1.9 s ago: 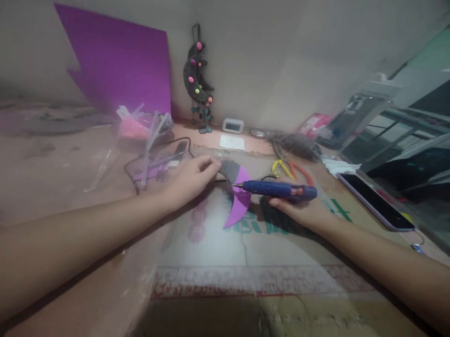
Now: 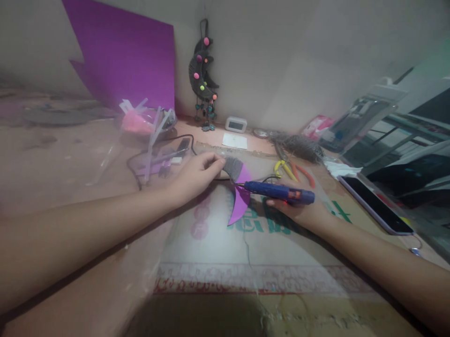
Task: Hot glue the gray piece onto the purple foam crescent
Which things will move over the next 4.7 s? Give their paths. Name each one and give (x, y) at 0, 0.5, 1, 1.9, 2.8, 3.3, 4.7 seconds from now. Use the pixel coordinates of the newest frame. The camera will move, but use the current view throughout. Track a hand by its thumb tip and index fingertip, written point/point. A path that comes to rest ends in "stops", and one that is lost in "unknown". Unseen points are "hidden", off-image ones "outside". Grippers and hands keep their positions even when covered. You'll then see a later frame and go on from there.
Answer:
blue hot glue gun: (278, 192) (278, 192) (279, 189) (283, 185) (287, 181) (291, 178) (288, 182)
right hand: (266, 200)/(270, 197) (266, 200)/(269, 194) (267, 197)/(271, 193) (271, 191)/(274, 187) (274, 185)/(282, 189) (278, 182)/(283, 184) (275, 188)/(280, 189)

